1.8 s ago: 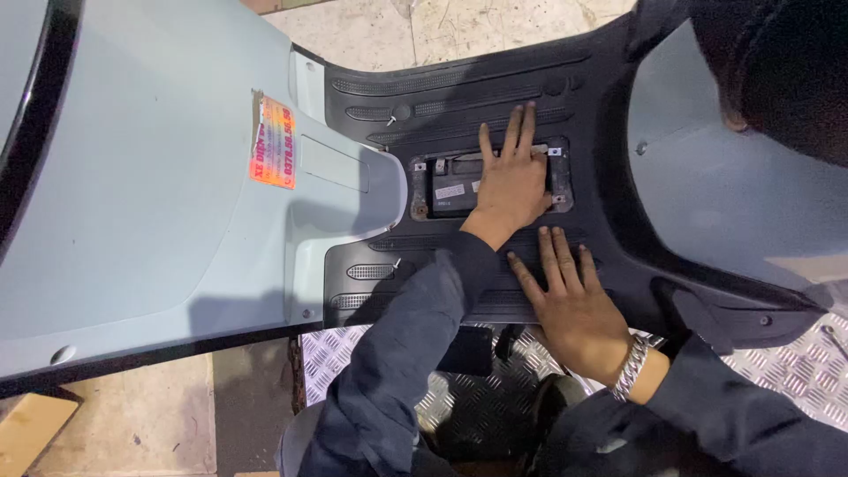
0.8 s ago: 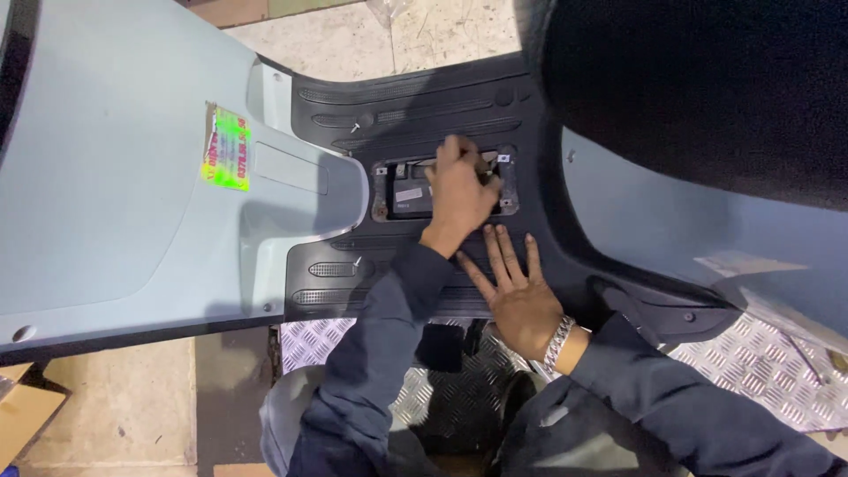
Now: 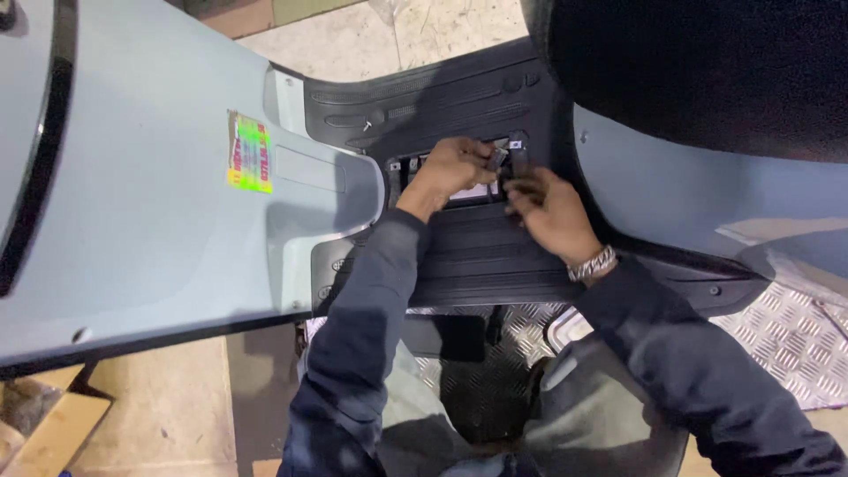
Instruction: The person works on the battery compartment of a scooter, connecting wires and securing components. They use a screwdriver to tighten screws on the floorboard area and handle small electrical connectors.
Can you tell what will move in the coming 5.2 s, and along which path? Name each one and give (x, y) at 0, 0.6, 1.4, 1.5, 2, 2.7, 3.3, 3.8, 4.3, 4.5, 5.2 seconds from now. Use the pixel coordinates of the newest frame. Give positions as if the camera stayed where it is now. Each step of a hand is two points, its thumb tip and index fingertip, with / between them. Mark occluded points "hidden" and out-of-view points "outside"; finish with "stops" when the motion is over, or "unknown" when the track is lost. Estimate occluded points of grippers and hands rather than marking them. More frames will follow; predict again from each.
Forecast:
white wire connector with black cable: (500, 154) (487, 145) (493, 153) (493, 153) (495, 148) (488, 157) (488, 142) (489, 123) hidden hidden hidden
small black plug-in module: (493, 163) (487, 161) (487, 165) (487, 165) (489, 162) (452, 163) (449, 163) (361, 236) hidden hidden hidden
left hand: (500, 178)/(490, 155) (487, 173)/(479, 147) (499, 147)/(500, 159) (499, 147)/(497, 158) (494, 143)/(497, 161) (467, 159)/(458, 154) (470, 165)/(449, 143) (383, 217)/(375, 208) unknown
right hand: (498, 192)/(509, 174) (502, 153)/(494, 142) (510, 156)/(502, 147) (510, 155)/(502, 146) (508, 156)/(507, 154) (489, 166)/(498, 147) (485, 145)/(506, 135) (430, 225)/(433, 216) unknown

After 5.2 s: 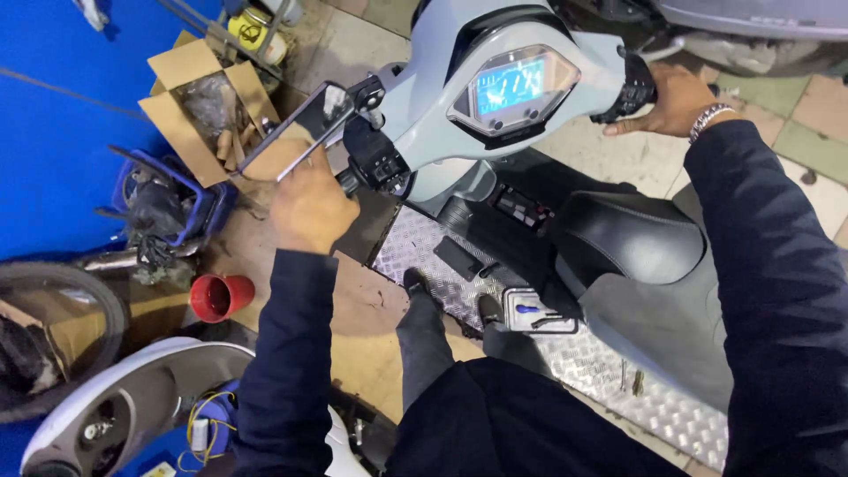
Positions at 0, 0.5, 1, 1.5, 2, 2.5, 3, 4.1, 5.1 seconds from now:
left hand: (349, 192)/(317, 143) (345, 196)/(324, 170) (343, 200)/(327, 189) (343, 196)/(326, 168) (344, 195)/(328, 165) (353, 191)/(328, 165) (355, 191)/(327, 164) (343, 202)/(328, 174) (349, 168)/(332, 165)
right hand: (607, 137)/(632, 77) (609, 133)/(640, 63) (614, 134)/(637, 60) (615, 132)/(638, 62) (615, 133)/(637, 63) (615, 133)/(636, 61) (614, 134)/(634, 65) (612, 130)/(642, 68) (612, 144)/(643, 67)

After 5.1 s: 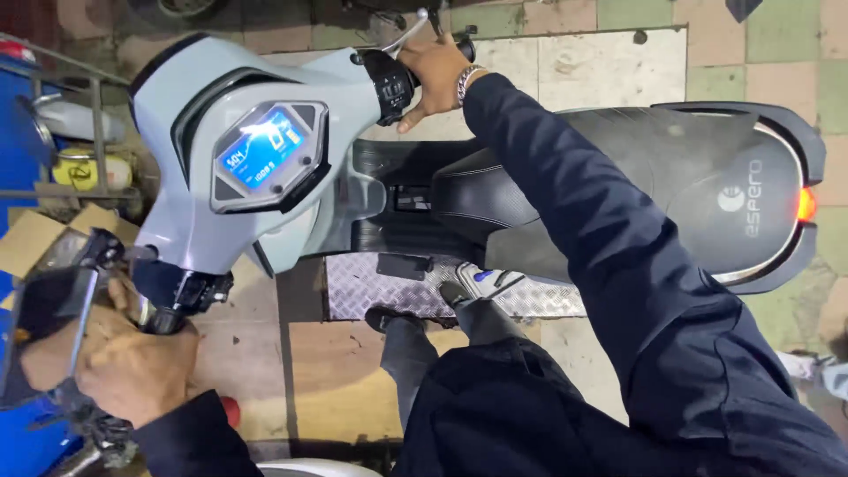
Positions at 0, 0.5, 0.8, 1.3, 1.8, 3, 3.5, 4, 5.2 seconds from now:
left hand: (150, 308)/(118, 322) (199, 319)/(114, 274) (319, 311)/(322, 306) (411, 217)/(409, 211) (434, 198)/(432, 190) (427, 195)/(424, 190) (428, 187)/(426, 187) (430, 187)/(426, 186) (434, 192)/(433, 186)

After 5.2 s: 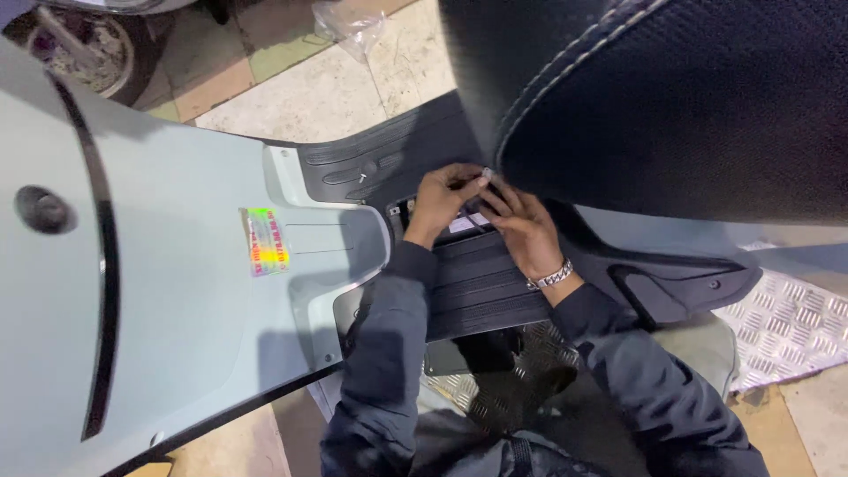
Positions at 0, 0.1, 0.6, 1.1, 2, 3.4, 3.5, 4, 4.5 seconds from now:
left hand: (488, 180)/(481, 170) (486, 169)/(478, 167) (480, 156)/(477, 167) (473, 168)/(474, 166) (475, 169)/(476, 164) (476, 178)/(475, 171) stops
right hand: (491, 222)/(502, 189) (487, 218)/(497, 179) (489, 209)/(500, 162) (484, 175)/(484, 161) (486, 166)/(489, 161) (479, 170)/(491, 163) (477, 173)/(491, 164) (479, 170)/(491, 164) (481, 167)/(493, 159)

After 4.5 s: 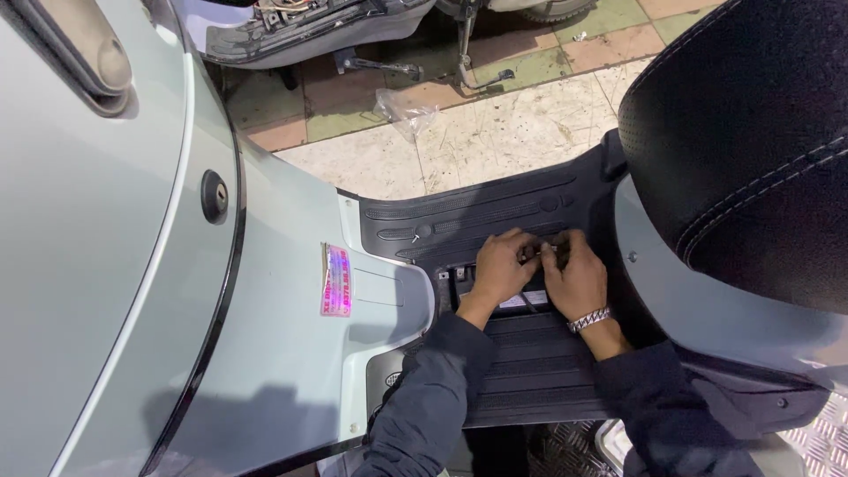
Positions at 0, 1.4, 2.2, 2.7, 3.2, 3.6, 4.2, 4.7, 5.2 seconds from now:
right hand: (547, 245)/(558, 240) (545, 248)/(553, 244) (541, 254)/(549, 246) (543, 254)/(548, 245) (543, 254)/(547, 246) (544, 255)/(550, 247) (552, 258)/(553, 246) stops

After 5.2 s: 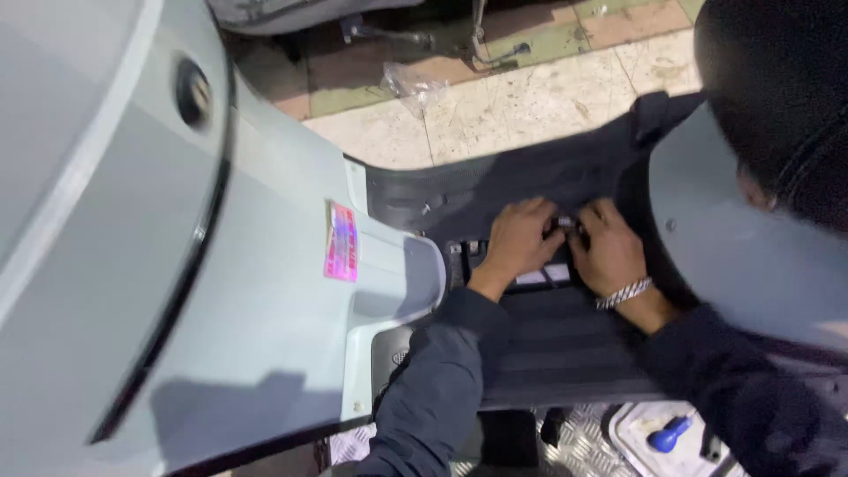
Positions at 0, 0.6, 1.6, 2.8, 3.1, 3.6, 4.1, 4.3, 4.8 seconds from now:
white wire connector with black cable: (564, 221) (563, 225) (564, 227) (566, 225) (566, 222) (568, 222) (578, 215) stops
left hand: (563, 233)/(553, 221) (557, 233)/(546, 229) (563, 218)/(547, 228) (565, 217)/(547, 227) (564, 215)/(546, 226) (562, 217)/(558, 222) (557, 224)/(560, 219) (560, 226)/(564, 219) (567, 226)/(559, 210)
right hand: (573, 236)/(578, 219) (575, 236)/(576, 228) (569, 234)/(571, 226) (568, 230)/(587, 235) (571, 239)/(587, 236) (576, 236)/(575, 211) (582, 216)/(587, 213) (583, 213)/(594, 213) (585, 221)/(586, 214)

